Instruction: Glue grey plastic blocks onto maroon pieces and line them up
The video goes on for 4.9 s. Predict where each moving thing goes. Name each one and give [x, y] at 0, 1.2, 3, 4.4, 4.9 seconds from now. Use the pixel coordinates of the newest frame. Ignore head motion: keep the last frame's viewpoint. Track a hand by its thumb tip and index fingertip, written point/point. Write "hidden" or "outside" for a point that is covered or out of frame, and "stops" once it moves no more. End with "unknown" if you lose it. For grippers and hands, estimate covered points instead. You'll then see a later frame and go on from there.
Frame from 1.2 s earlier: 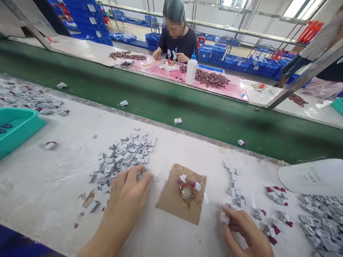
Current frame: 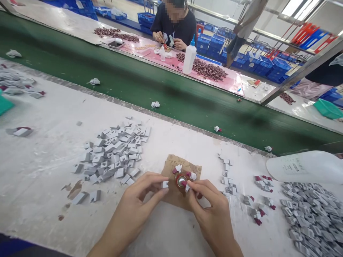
maroon and grey piece: [185, 186] [205, 186] [134, 74] stops
grey plastic block: [166, 184] hidden [131, 74] stops
grey plastic block: hidden hidden [145, 129] [197, 175] [200, 172]
left hand: [166, 188]/[169, 183] [196, 185]/[201, 183] [142, 134]/[145, 135] [183, 167]/[179, 172] [193, 173]/[193, 171]
right hand: [193, 190]/[183, 186] [200, 187]/[197, 185] unknown

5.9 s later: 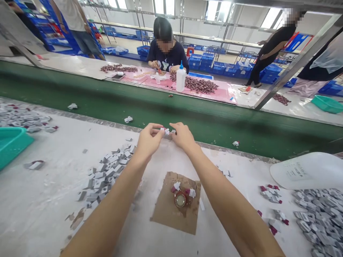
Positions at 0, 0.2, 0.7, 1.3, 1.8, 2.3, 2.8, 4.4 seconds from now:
maroon and grey piece: [168, 132] [176, 124] [100, 111] stops
grey plastic block: [163, 131] [173, 124] [96, 112] stops
maroon and grey piece: hidden hidden hidden [201, 217] [179, 208] [184, 207] [189, 204] [148, 118]
grey plastic block: hidden hidden hidden [153, 159] [164, 208] [170, 202] [183, 200] [145, 119]
left hand: [164, 130]/[163, 128] [177, 124]/[174, 123] [154, 146]/[153, 142] [151, 159]/[153, 159] [164, 206]/[171, 202] [182, 199]/[182, 194] [190, 199]/[192, 193] [153, 148]/[155, 148]
right hand: [170, 131]/[170, 125] [179, 133]/[179, 131] unknown

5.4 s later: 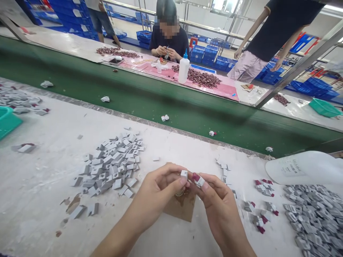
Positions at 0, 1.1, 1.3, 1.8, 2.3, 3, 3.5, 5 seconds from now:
maroon and grey piece: [198, 180] [188, 144] [179, 123] [196, 124] [104, 96] stops
grey plastic block: [184, 175] [183, 143] [176, 123] [193, 124] [100, 97] stops
maroon and grey piece: hidden hidden hidden hidden [217, 206] [185, 191] [190, 190] [185, 143]
grey plastic block: hidden hidden hidden hidden [159, 156] [163, 190] [167, 186] [183, 145]
left hand: [189, 176]/[188, 174] [185, 146]/[184, 145] [179, 124]/[178, 123] [195, 124]/[192, 122] [153, 160]/[159, 159] [162, 194]/[171, 185] [168, 186]/[172, 183] [183, 146]/[182, 144]
right hand: [203, 181]/[196, 177] [186, 144]/[186, 144] [187, 124]/[188, 121] [203, 173]/[203, 174] [213, 212]/[210, 208] [189, 196]/[178, 193] [192, 192]/[185, 189] [192, 138]/[186, 138]

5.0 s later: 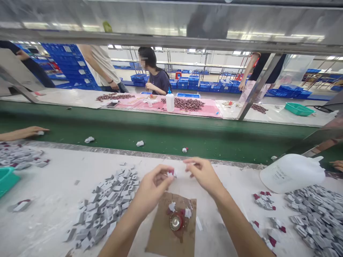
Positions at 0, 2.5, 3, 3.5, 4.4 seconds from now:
maroon and grey piece: [171, 173] [105, 151] stops
grey plastic block: [169, 176] [102, 153] stops
maroon and grey piece: hidden hidden [209, 236] [192, 238] [157, 222]
grey plastic block: hidden [139, 222] [164, 231] [151, 227] [143, 218]
left hand: [174, 175]/[174, 172] [143, 214]/[144, 210] [165, 222]/[163, 217] [159, 224]/[160, 217] [168, 217]/[171, 211]

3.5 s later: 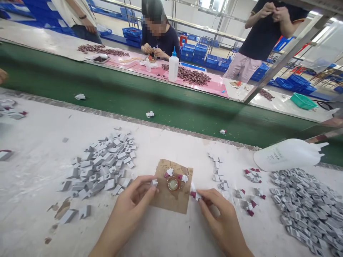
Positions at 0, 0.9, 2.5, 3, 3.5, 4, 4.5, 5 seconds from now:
maroon and grey piece: [196, 196] hidden [191, 124] [114, 103] stops
grey plastic block: [154, 183] hidden [189, 124] [110, 104] stops
maroon and grey piece: hidden hidden hidden hidden hidden [178, 186] [189, 178] [193, 171]
grey plastic block: hidden hidden hidden [129, 160] [140, 168] [157, 192] [159, 186] [181, 167]
left hand: [156, 183]/[156, 179] [166, 179]/[169, 174] [193, 123]/[189, 120] [130, 163]/[130, 161] [137, 168]/[140, 170] [157, 196]/[163, 192] [162, 192]/[165, 189] [184, 169]/[184, 165]
right hand: [202, 200]/[194, 194] [185, 182]/[178, 178] [198, 148]/[197, 147] unknown

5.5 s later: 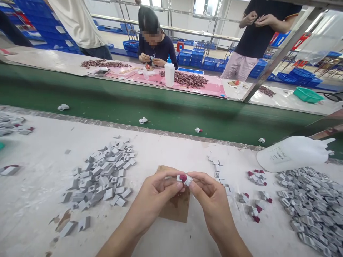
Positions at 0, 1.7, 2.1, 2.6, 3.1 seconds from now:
maroon and grey piece: [186, 179] [168, 127] stops
grey plastic block: [179, 178] [165, 129] stops
maroon and grey piece: hidden hidden [176, 195] [173, 196] [186, 185]
grey plastic block: hidden [129, 159] [152, 191] [154, 198] [172, 185]
left hand: [185, 180]/[188, 175] [129, 165]/[135, 166] [152, 192]/[159, 189] [153, 200]/[164, 196] [179, 186]/[183, 180]

